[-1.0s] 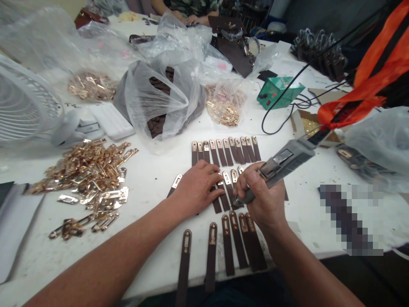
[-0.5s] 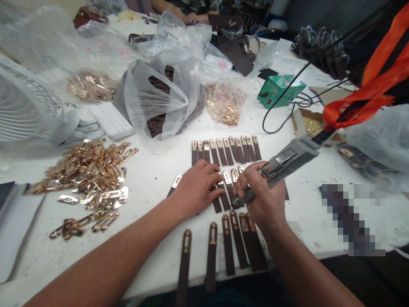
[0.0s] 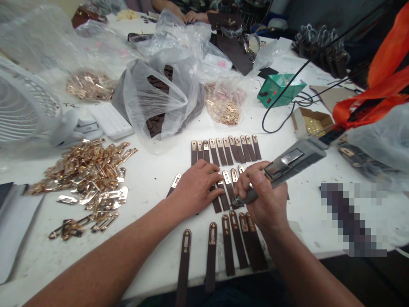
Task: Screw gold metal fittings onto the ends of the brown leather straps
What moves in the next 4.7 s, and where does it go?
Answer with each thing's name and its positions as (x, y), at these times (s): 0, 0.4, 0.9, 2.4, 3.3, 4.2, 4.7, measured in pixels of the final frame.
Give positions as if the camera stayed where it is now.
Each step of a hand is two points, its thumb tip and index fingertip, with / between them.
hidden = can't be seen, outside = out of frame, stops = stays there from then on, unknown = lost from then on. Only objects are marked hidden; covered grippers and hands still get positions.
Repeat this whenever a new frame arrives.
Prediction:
grey electric screwdriver: (284, 166) (288, 167) (295, 163) (295, 147) (269, 141) (253, 143) (333, 157)
left hand: (224, 190)/(222, 181) (224, 190)/(222, 181) (224, 190)/(222, 181) (229, 191)/(222, 191) (224, 190)/(220, 178) (224, 189)/(217, 181) (224, 189)/(221, 177)
right hand: (251, 172)/(251, 177) (255, 171)/(254, 178) (260, 166)/(259, 174) (257, 150)/(252, 160) (234, 146)/(239, 156) (215, 159)/(222, 163) (305, 160)/(289, 167)

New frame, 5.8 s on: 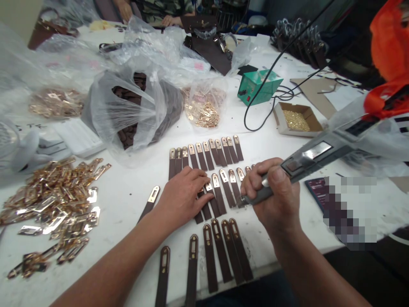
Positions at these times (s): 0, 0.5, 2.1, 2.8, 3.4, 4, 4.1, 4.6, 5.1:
grey electric screwdriver: (302, 162) (246, 137) (237, 146) (271, 165) (313, 188) (308, 188) (312, 184) (277, 167) (279, 169)
left hand: (213, 194)/(209, 183) (211, 191)/(211, 188) (214, 192)/(208, 187) (213, 192)/(208, 184) (214, 192)/(211, 184) (214, 192)/(213, 184) (216, 194)/(215, 185) (223, 206)/(219, 202) (223, 205)/(217, 202)
right hand: (270, 168)/(261, 177) (227, 139)/(226, 155) (200, 162)/(210, 169) unknown

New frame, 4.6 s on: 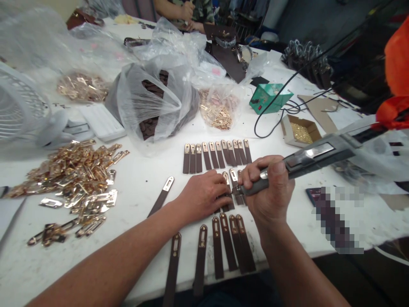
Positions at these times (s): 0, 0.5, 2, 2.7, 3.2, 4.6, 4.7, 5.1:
grey electric screwdriver: (300, 162) (301, 164) (266, 148) (261, 148) (296, 150) (303, 148) stops
left hand: (234, 200)/(228, 196) (233, 199)/(227, 197) (230, 199)/(227, 181) (229, 199)/(226, 181) (238, 191)/(234, 176) (240, 186)/(236, 183) stops
right hand: (275, 161)/(263, 172) (278, 162)/(264, 171) (230, 156)/(236, 163) (228, 162)/(232, 165) (274, 155)/(266, 162) (283, 147)/(272, 158) stops

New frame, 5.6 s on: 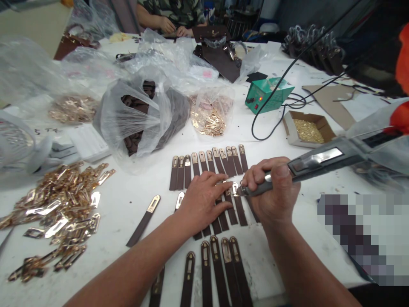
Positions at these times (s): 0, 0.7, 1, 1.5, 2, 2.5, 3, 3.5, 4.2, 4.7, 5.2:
grey electric screwdriver: (305, 165) (304, 163) (303, 165) (293, 166) (282, 167) (263, 165) (277, 168) (308, 195) (306, 192) (312, 185) (318, 187)
left hand: (232, 204)/(233, 185) (233, 204)/(233, 193) (232, 204)/(229, 188) (231, 199)/(230, 189) (231, 198)/(229, 194) (230, 196)/(228, 195) (230, 199)/(228, 194) (231, 200)/(229, 194) (232, 199)/(232, 193) (237, 209)/(234, 206) (239, 208)/(234, 206)
right hand: (278, 165)/(266, 174) (274, 164)/(264, 174) (274, 164)/(264, 174) (261, 168)/(255, 173) (240, 169)/(247, 178) (222, 177)/(232, 180) (242, 176)/(243, 175) (264, 198)/(261, 197) (266, 193)/(262, 194) (271, 186)/(263, 190) (273, 187)/(266, 190)

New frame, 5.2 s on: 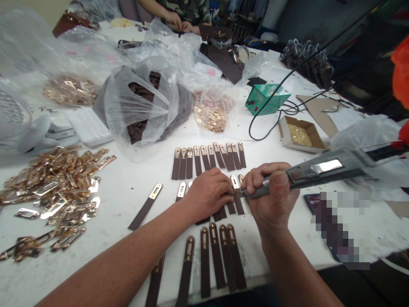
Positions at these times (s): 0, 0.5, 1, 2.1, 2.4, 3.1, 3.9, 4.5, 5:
grey electric screwdriver: (310, 171) (311, 174) (316, 175) (299, 154) (292, 155) (293, 156) (289, 156) (278, 162) (310, 163)
left hand: (236, 198)/(232, 196) (238, 201)/(229, 198) (238, 201)/(228, 198) (238, 205)/(235, 185) stops
right hand: (275, 171)/(266, 176) (278, 174)/(266, 176) (284, 175)/(270, 176) (269, 156)/(263, 162) (263, 157)/(260, 162) (260, 158)/(259, 167) (260, 157)/(255, 162) (238, 166)/(244, 171) (275, 169)/(269, 166)

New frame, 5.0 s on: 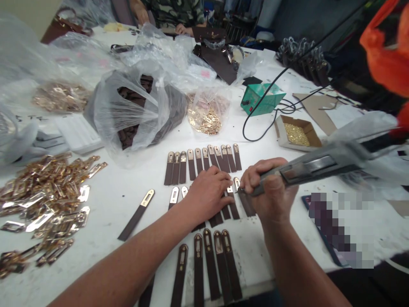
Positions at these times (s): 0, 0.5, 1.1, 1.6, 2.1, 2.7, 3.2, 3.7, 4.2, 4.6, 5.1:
grey electric screwdriver: (300, 170) (303, 173) (299, 172) (292, 151) (295, 151) (324, 150) (315, 152) (305, 152) stops
left hand: (235, 201)/(232, 190) (234, 200)/(236, 190) (235, 200)/(237, 190) (235, 200)/(238, 192) (237, 194)/(238, 190) (239, 185)/(240, 186) (237, 185)/(239, 187) (235, 184)/(239, 186) (240, 191)/(239, 188) stops
right hand: (265, 177)/(260, 172) (276, 177)/(268, 182) (271, 176)/(264, 183) (261, 155)/(261, 162) (263, 156)/(262, 162) (296, 152)/(284, 161) (287, 153)/(277, 162) (278, 155)/(270, 162) (275, 158)/(269, 166) stops

